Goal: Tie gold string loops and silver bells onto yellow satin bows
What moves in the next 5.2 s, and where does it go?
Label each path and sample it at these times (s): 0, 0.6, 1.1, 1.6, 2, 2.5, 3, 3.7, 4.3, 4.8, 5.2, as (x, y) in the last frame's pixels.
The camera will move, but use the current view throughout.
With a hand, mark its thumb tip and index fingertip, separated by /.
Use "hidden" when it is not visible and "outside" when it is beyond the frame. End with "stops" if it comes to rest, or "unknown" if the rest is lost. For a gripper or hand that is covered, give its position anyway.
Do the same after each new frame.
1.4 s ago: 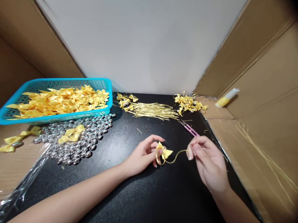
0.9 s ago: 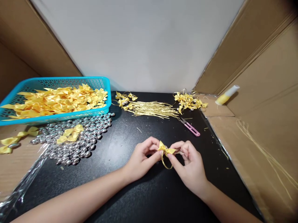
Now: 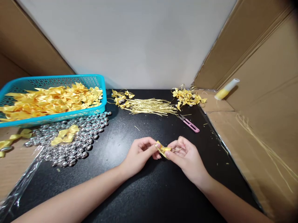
yellow satin bow with gold loop: (162, 149) (161, 148) (162, 151) (160, 146) (166, 158) (166, 154) (164, 157) (168, 160) (162, 143) (167, 148) (167, 150)
yellow thread with needle: (176, 150) (177, 152) (177, 154) (173, 144) (181, 154) (178, 156) (189, 147) (176, 148) (171, 146) hidden hidden
left hand: (162, 145)/(160, 152) (162, 142)/(159, 151) (164, 148)/(163, 154) (160, 139)/(156, 144) (168, 152)/(165, 149) (164, 147)/(163, 144) (167, 157)/(161, 148) (168, 163)/(170, 148) (163, 146)/(158, 137) (167, 151)/(161, 143) (167, 148)/(161, 143)
right hand: (164, 152)/(180, 152) (165, 150)/(184, 154) (163, 154)/(183, 156) (199, 136)/(199, 150) (211, 141)/(218, 155) (201, 146)/(191, 142) (215, 134)/(214, 128) (190, 136)/(183, 130) (175, 146)/(172, 147) (164, 153)/(173, 149) (163, 155)/(168, 148)

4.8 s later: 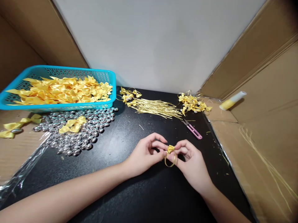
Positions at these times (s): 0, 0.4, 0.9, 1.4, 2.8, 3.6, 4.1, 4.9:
yellow satin bow with gold loop: (170, 150) (170, 152) (171, 151) (171, 152) (168, 154) (166, 155) (167, 152) (166, 151)
left hand: (170, 153)/(165, 144) (171, 150)/(165, 144) (167, 154)/(167, 138) (172, 159)/(172, 150) (170, 155)/(167, 148) (169, 154)/(169, 150) (169, 152)/(168, 147) (169, 155)/(166, 149)
right hand: (167, 155)/(176, 152) (165, 156)/(171, 150) (170, 151)/(170, 150) (171, 150)/(172, 151) (170, 149)/(170, 152) (170, 150)/(169, 152) (170, 149)/(167, 149) (169, 149)/(168, 149)

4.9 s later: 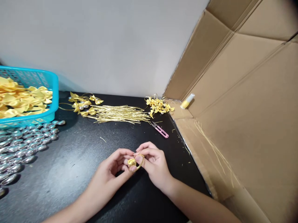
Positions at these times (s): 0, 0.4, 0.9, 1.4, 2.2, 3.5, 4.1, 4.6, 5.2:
left hand: (136, 166)/(134, 159) (136, 164)/(134, 159) (134, 164)/(134, 160) (135, 163)/(134, 161) stops
right hand: (134, 159)/(133, 160) (134, 160)/(133, 160) (137, 158)/(135, 161) (137, 160)/(136, 162) (136, 159)/(135, 163) (135, 160)/(135, 163) (134, 162)/(134, 164) (132, 163)/(133, 166) (136, 163)/(136, 167)

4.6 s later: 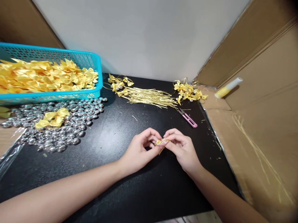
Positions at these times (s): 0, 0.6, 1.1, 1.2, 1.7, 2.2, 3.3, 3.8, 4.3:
yellow satin bow with gold loop: (160, 143) (163, 146) (161, 144) (161, 144) (158, 135) (154, 127) (163, 140) (161, 139) (161, 138)
yellow thread with needle: hidden hidden hidden hidden (157, 149) (159, 141) (159, 149) (160, 146) (160, 145)
left hand: (165, 144)/(160, 143) (164, 143)/(161, 142) (166, 146)/(161, 142) (165, 144)/(160, 142) (158, 135)/(151, 133) (153, 128)/(146, 127) (158, 143)/(158, 144) (156, 140)/(157, 141) (156, 140)/(156, 141)
right hand: (162, 142)/(162, 144) (165, 143)/(165, 146) (163, 142)/(162, 145) (163, 142)/(162, 145) (159, 148)/(159, 151) (165, 149)/(163, 151) (159, 146)/(159, 151) (163, 145)/(162, 149) (163, 144)/(163, 146)

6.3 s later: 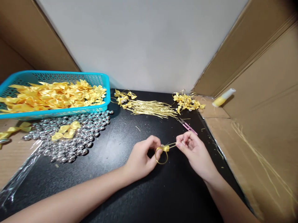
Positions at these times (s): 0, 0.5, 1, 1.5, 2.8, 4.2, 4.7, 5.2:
yellow thread with needle: (173, 145) (171, 147) (172, 146) (168, 149) (168, 151) hidden hidden (170, 158)
left hand: (161, 150)/(160, 151) (159, 153)/(161, 153) (159, 153)/(159, 155) (158, 146)/(157, 145) (159, 146)/(162, 148) (165, 150)/(159, 149) stops
right hand: (176, 142)/(185, 144) (176, 145)/(184, 149) (177, 141)/(186, 145) (172, 150)/(182, 155) (175, 154)/(177, 158) (166, 148)/(166, 151) (167, 148)/(166, 152) (167, 148)/(164, 152)

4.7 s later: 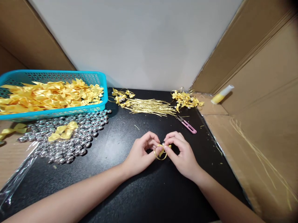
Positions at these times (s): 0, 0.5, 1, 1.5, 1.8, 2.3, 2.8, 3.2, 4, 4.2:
yellow satin bow with gold loop: (164, 148) (163, 149) (163, 148) (163, 148) (165, 148) (166, 148) (164, 146) (161, 139) (166, 142) (167, 145)
yellow thread with needle: hidden (169, 156) (168, 155) (167, 154) (167, 143) (168, 155) (175, 142) (179, 137) (171, 155) (171, 154)
left hand: (164, 148)/(158, 145) (164, 148)/(158, 145) (163, 147)/(158, 145) (163, 147)/(158, 146) (163, 148)/(157, 147) (163, 148)/(159, 147) (162, 146)/(158, 146) (158, 139)/(154, 139) (163, 147)/(163, 146) (163, 149)/(164, 148)
right hand: (166, 146)/(166, 150) (166, 146)/(163, 150) (165, 142)/(165, 148) (163, 143)/(162, 146) (171, 136)/(170, 137) (167, 140)/(167, 142) (188, 129)/(188, 131) (209, 128)/(206, 131) (182, 145)/(183, 146) (178, 144)/(179, 144)

